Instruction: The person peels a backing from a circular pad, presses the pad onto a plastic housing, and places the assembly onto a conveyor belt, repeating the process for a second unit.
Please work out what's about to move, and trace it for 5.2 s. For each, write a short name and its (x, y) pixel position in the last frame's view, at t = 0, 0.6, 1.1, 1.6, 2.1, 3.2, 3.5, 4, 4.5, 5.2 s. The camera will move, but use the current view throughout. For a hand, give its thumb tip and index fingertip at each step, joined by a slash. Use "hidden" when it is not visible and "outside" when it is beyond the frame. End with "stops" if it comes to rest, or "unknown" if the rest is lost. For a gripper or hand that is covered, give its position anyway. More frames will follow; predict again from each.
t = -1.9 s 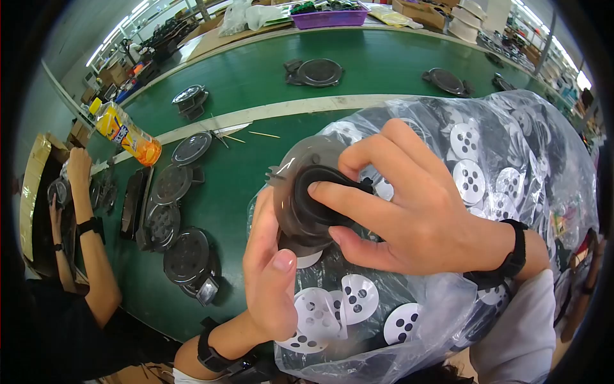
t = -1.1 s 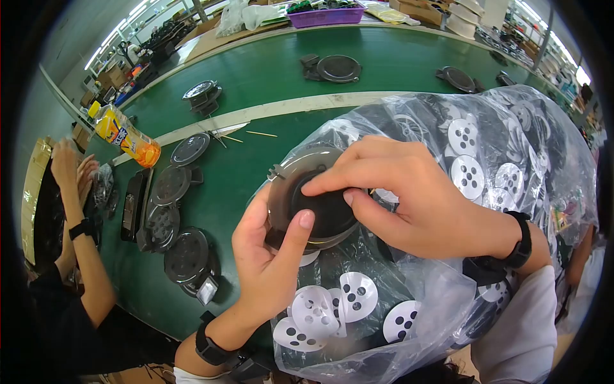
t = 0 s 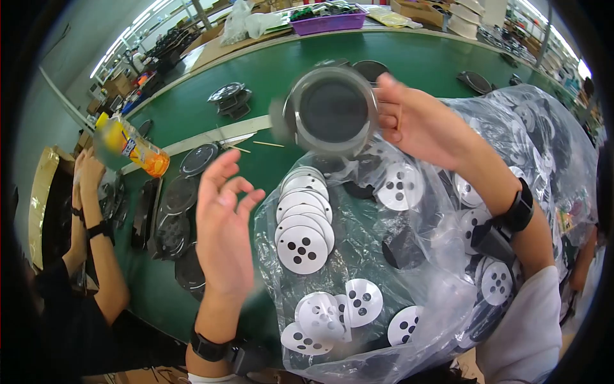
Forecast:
smoky translucent plastic housing: (331, 110) (438, 65) stops
round black pad: (333, 110) (437, 63) stops
round black pad: (302, 250) (295, 246) (289, 237) (300, 238) (297, 235) (318, 225) (261, 200) (286, 217) (336, 263) (329, 205)
white perforated backing paper: (302, 250) (296, 246) (290, 238) (302, 241) (298, 241) (331, 256) (310, 267) (301, 284) stops
wooden toothpick: hidden hidden (330, 215) (330, 209) (334, 218) hidden hidden hidden (358, 225) (374, 199)
left hand: (226, 193)/(234, 153) (301, 253)/(287, 224) (302, 238)/(300, 216) (309, 241)/(301, 223) (307, 235)/(304, 219) (292, 234)/(302, 245) (233, 187)/(239, 194) (288, 219)/(283, 209) (343, 276)/(329, 266) (202, 199)/(173, 187)
right hand: (389, 84)/(372, 101) (355, 206)/(344, 197) (348, 212)/(338, 209) (353, 205)/(341, 203) (356, 215)/(349, 214) (360, 234)/(332, 222) (352, 281)/(341, 277) (369, 167)/(346, 167) (346, 272)/(325, 258) (354, 171)/(316, 188)

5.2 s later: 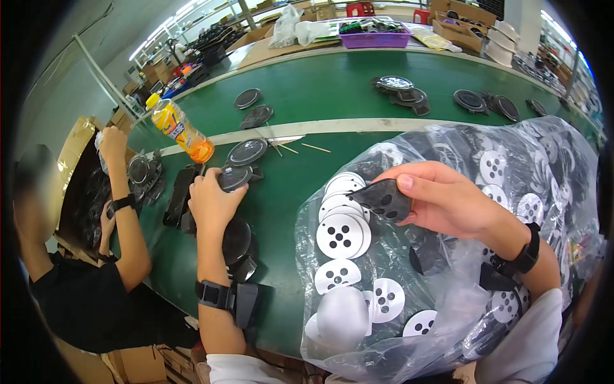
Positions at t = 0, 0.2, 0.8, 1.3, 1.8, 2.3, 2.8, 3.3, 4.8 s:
smoky translucent plastic housing: (234, 178) (240, 164) (322, 189) (329, 206) (356, 223) (357, 224) (357, 224) (353, 219) (364, 206)
round black pad: (384, 200) (387, 197) (395, 190) (383, 201) (374, 204) (368, 208) (368, 219) (367, 227) (364, 217)
wooden toothpick: (417, 201) (422, 193) (440, 167) hidden hidden hidden hidden hidden hidden
left hand: (246, 189)/(218, 174) (249, 182)/(227, 154) (350, 250)/(295, 139) (311, 231)/(337, 157) (331, 233)/(365, 169) (338, 245)/(357, 167) (349, 273)/(345, 166) (334, 270)/(339, 158) (376, 240)/(346, 158)
right hand: (402, 178)/(368, 189) (408, 171)/(366, 181) (420, 160)/(370, 172) (416, 194)/(370, 205) (407, 194)/(372, 209) (401, 214)/(369, 213) (401, 236)/(366, 221) (387, 268)/(361, 223) (395, 203)/(396, 186)

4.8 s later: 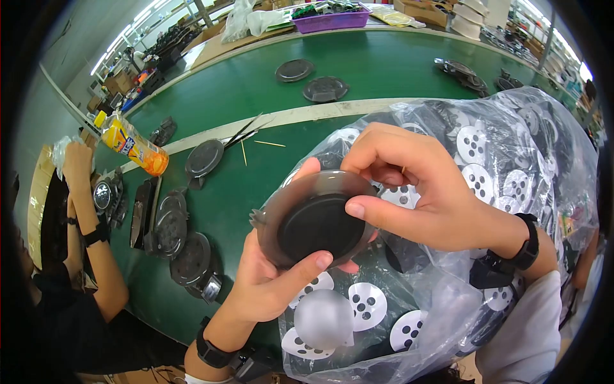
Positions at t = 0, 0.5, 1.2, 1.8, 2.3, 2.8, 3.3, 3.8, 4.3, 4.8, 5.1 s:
smoky translucent plastic housing: (315, 219) (318, 206) (293, 187) (306, 189) (300, 201) (315, 210) (309, 196) (319, 200) (326, 205) (318, 196) (315, 192)
round black pad: (319, 228) (318, 210) (297, 192) (312, 194) (309, 208) (324, 221) (314, 235) (332, 212) (338, 211) (319, 198) (314, 194)
wooden toothpick: hidden (403, 146) (389, 177) hidden hidden hidden hidden hidden hidden (389, 141) (390, 139)
left hand: (337, 256)/(292, 156) (325, 235)/(308, 166) (279, 220)/(248, 170) (309, 228)/(284, 217) (309, 242)/(284, 243) (320, 243)/(294, 252) (303, 233)/(287, 230) (312, 233)/(295, 232) (319, 243)/(299, 239) (293, 214)/(279, 215) (285, 206)/(276, 206)
right hand: (357, 207)/(356, 186) (359, 163)/(345, 172) (344, 201)/(342, 184) (364, 191)/(347, 145) (359, 203)/(323, 172) (353, 206)/(356, 194) (342, 258)/(339, 249) (355, 193)/(353, 181) (356, 180)/(366, 169) (354, 159)/(355, 175) (355, 158)/(350, 172)

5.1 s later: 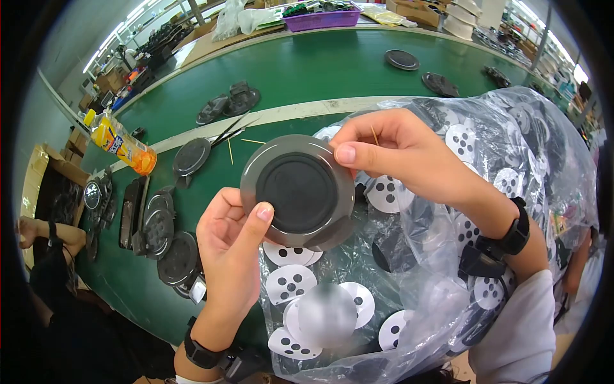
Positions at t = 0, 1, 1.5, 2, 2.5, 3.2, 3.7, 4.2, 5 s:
smoky translucent plastic housing: (297, 190) (453, 40) stops
round black pad: (297, 192) (453, 39) stops
round black pad: (288, 252) (288, 252) (282, 243) (271, 238) (290, 248) (292, 242) (294, 249) (311, 229) (256, 199)
white perforated backing paper: (288, 252) (288, 252) (282, 243) (271, 238) (291, 250) (293, 244) (297, 257) (316, 251) (358, 285)
wooden toothpick: (374, 135) hidden hidden (325, 205) (319, 218) (325, 219) hidden hidden hidden
left hand: (267, 203)/(259, 204) (151, 214)/(141, 200) (277, 250)/(263, 225) (269, 231)/(257, 228) (294, 254)/(282, 231) (291, 243)/(285, 224) (302, 254)/(298, 235) (284, 239)/(298, 249) (217, 187)/(227, 194)
right hand: (338, 155)/(334, 170) (338, 146)/(335, 151) (345, 160)/(328, 171) (341, 204)/(333, 197) (343, 210)/(332, 206) (346, 210)/(338, 209) (334, 241)/(333, 222) (366, 250)/(342, 229) (339, 210)/(377, 217)

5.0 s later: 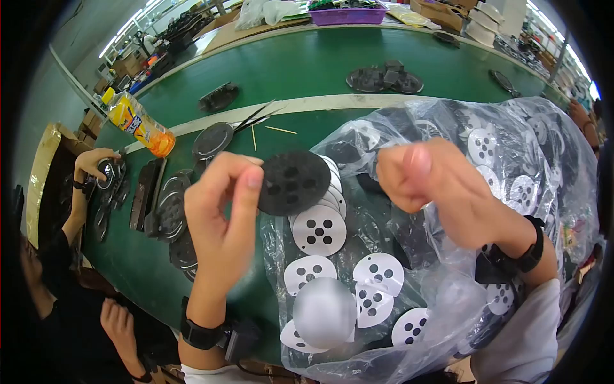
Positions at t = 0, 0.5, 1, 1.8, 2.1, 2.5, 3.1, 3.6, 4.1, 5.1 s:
smoky translucent plastic housing: (212, 141) (212, 141) (205, 139) (192, 134) (289, 131) (316, 166) (341, 183) (337, 183) (346, 176) (352, 169)
round black pad: (292, 182) (358, 277) (336, 265) (398, 190) (416, 126) (374, 138) (358, 151) (352, 157) (369, 161) (372, 173)
wooden toothpick: hidden (381, 228) (382, 215) hidden hidden hidden (476, 189) (466, 201) (464, 216) (445, 173)
left hand: (248, 168)/(257, 177) (354, 279)/(341, 267) (194, 158)/(222, 135) (209, 148)/(190, 139) (308, 165)/(277, 111) (354, 225)/(296, 132) (381, 273)/(328, 176) (381, 274)/(329, 177) (376, 263)/(338, 178) (362, 228)/(324, 153)
right hand: (384, 197)/(412, 209) (375, 269)/(353, 273) (362, 245)/(325, 243) (392, 145)/(345, 160) (419, 151)/(386, 130) (405, 189)/(374, 148) (399, 199)/(374, 147) (385, 213)/(367, 155) (377, 222)/(366, 162) (392, 168)/(368, 153)

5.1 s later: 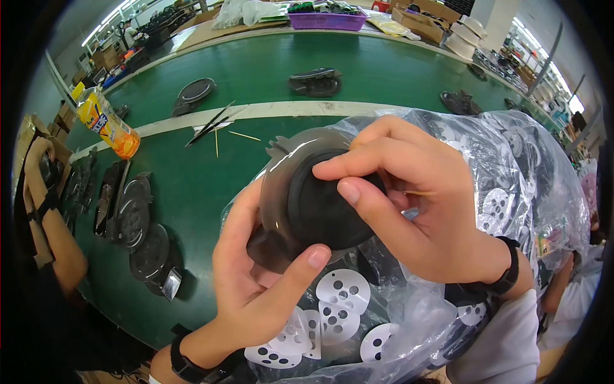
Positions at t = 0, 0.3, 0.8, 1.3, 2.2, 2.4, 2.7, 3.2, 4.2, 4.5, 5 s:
smoky translucent plastic housing: (312, 192) (295, 194) (287, 198) (304, 41) stops
round black pad: (334, 200) (305, 198) (289, 207) (304, 40) (303, 35) stops
smoky translucent plastic housing: (133, 224) (133, 224) (133, 224) (133, 224) (162, 215) (167, 216) (179, 178) (223, 170) (281, 260) (283, 287) (290, 272)
round pad with white backing: (280, 250) (280, 250) (280, 250) (280, 250) (280, 250) (280, 250) (286, 254) (298, 251) (314, 213) (306, 205) (284, 221)
wooden toothpick: (418, 193) hidden hidden hidden hidden hidden hidden hidden (378, 158) (392, 165) (352, 185)
left hand: (324, 250)/(285, 167) (284, 208)/(271, 163) (262, 218)/(248, 153) (186, 171)/(193, 134) (142, 211)/(136, 189) (154, 218)/(145, 196) (169, 188)/(155, 150) (201, 165)/(206, 132) (198, 199)/(264, 187) (269, 236)/(306, 197) (283, 239)/(301, 215)
right hand: (359, 186)/(333, 169) (348, 206)/(315, 178) (337, 210)/(339, 210) (348, 130)/(332, 135) (324, 187)/(314, 190) (313, 252)/(294, 220) (312, 260)/(304, 225) (312, 238)/(295, 225) (343, 173)/(315, 180) (348, 177)/(323, 168) (366, 192)/(362, 183)

